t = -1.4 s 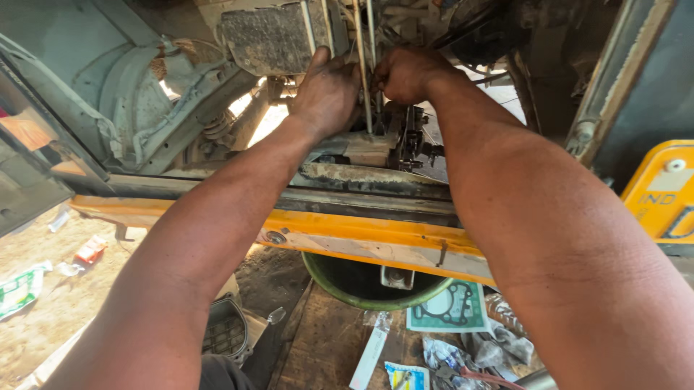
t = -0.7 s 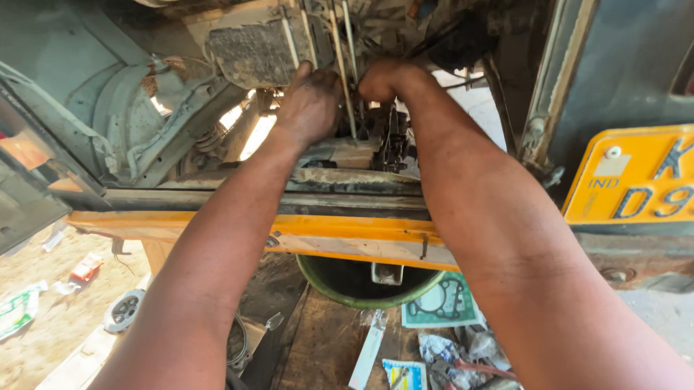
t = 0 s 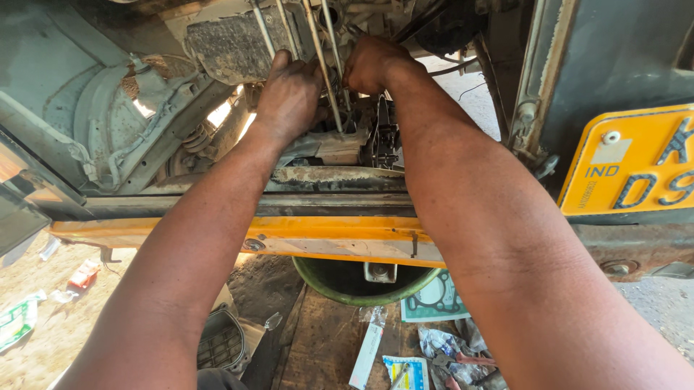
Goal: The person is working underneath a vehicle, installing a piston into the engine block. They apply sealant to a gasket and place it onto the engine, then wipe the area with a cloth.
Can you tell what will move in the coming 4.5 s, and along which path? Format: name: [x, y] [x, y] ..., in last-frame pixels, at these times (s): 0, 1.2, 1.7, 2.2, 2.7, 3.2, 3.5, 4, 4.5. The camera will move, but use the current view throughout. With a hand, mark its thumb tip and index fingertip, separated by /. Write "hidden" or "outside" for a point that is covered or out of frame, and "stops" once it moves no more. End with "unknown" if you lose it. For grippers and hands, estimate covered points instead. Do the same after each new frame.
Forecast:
left hand: [323, 116]/[312, 79] [327, 116]/[312, 81] [322, 103]/[310, 78] [319, 100]/[312, 75] [325, 103]/[314, 70] [325, 101]/[309, 79] [318, 102]/[310, 68] [313, 91]/[313, 81] [312, 90]/[315, 74]
right hand: [356, 83]/[352, 80] [354, 86]/[351, 78] [355, 83]/[351, 78] [357, 76]/[350, 74] [358, 79]/[348, 77] [360, 86]/[345, 80] [364, 82]/[368, 77] [374, 86]/[375, 83] [361, 56]/[369, 60]

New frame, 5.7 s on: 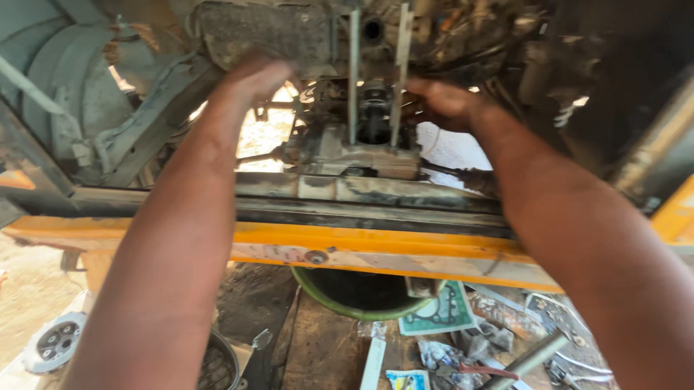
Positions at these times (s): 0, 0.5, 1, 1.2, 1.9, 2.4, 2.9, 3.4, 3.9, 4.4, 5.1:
green-handled screwdriver: [356, 62] [339, 99] [337, 100] [338, 103] [346, 98] [351, 35] [391, 69] [420, 94] stops
left hand: [297, 74]/[297, 77] [335, 91]/[328, 113] [333, 90]/[327, 113] [336, 91]/[327, 114] [341, 94]/[341, 106] [344, 56]/[346, 49] [363, 3]/[345, 11] [378, 67]/[363, 87] [374, 71]/[365, 87] [372, 67]/[364, 82] [376, 67]/[362, 81]
right hand: [401, 84]/[385, 95] [391, 87]/[401, 86] [392, 89]/[400, 90] [390, 92]/[397, 88] [392, 94]/[389, 99] [402, 48]/[407, 47] [482, 3]/outside [429, 95]/[409, 90] stops

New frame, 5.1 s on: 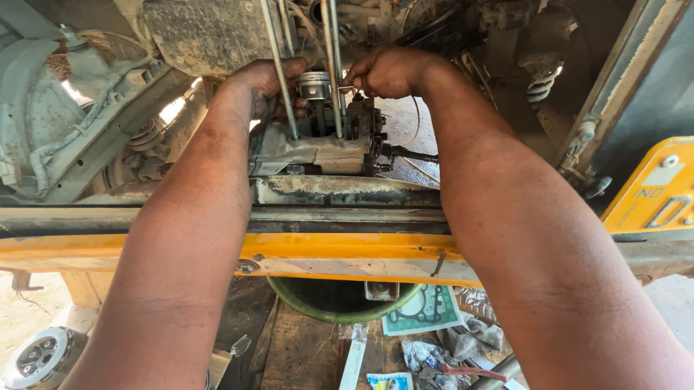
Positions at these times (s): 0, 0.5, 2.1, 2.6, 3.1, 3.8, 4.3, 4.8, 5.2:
green-handled screwdriver: [346, 87] [343, 88] outside outside outside outside stops
silver engine piston: [313, 86] [314, 89] hidden hidden hidden [311, 86] [311, 86] [301, 97] [295, 96]
right hand: [361, 91]/[342, 83] [355, 89]/[341, 83] outside outside/[317, 388] outside [343, 388]/[341, 352] [364, 91]/[357, 66] [355, 87]/[352, 54] [350, 92]/[351, 59]

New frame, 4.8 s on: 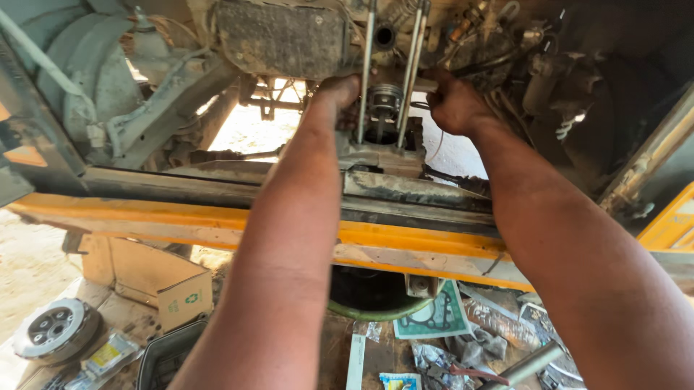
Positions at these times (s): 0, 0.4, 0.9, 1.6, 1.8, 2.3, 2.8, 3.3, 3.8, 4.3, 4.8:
left hand: [365, 76]/[367, 94] [373, 82]/[373, 91] [375, 79]/[374, 96] [362, 81]/[360, 93] [354, 74]/[348, 79] [343, 23]/[323, 25] [325, 89]/[307, 60] [326, 90]/[318, 70] [333, 170]/[323, 161] unknown
right hand: [431, 97]/[428, 70] [424, 102]/[426, 74] [418, 101]/[420, 93] [421, 117]/[421, 94] [435, 114]/[422, 82] [451, 89]/[449, 65] [169, 260]/[100, 270] [257, 362]/outside outside outside outside

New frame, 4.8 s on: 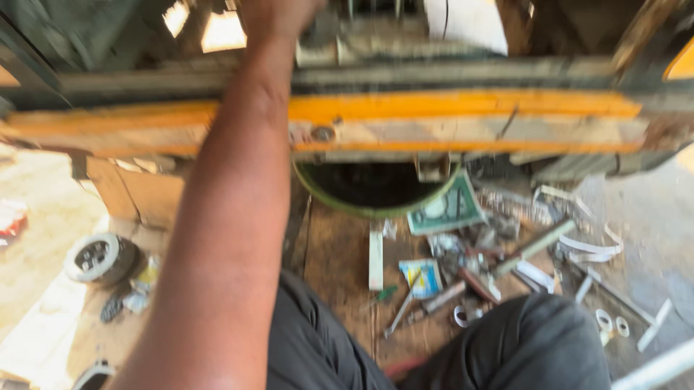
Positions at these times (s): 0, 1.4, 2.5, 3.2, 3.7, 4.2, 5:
right hand: [437, 385]/[423, 377] outside outside outside outside outside outside

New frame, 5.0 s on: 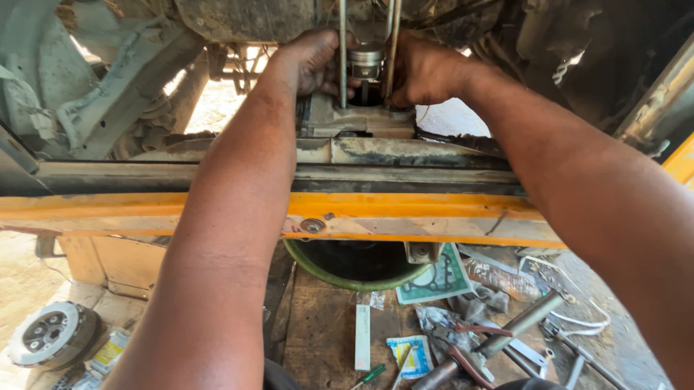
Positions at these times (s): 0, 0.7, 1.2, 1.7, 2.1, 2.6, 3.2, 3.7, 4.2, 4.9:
right hand: [395, 106]/[388, 40] [406, 74]/[412, 31] [387, 82]/[393, 18] [380, 84]/[378, 55] [384, 84]/[387, 51] [384, 84]/[380, 64] [400, 87]/[386, 54] [385, 81]/[389, 71] [384, 81]/[390, 67] [375, 84]/[385, 77]

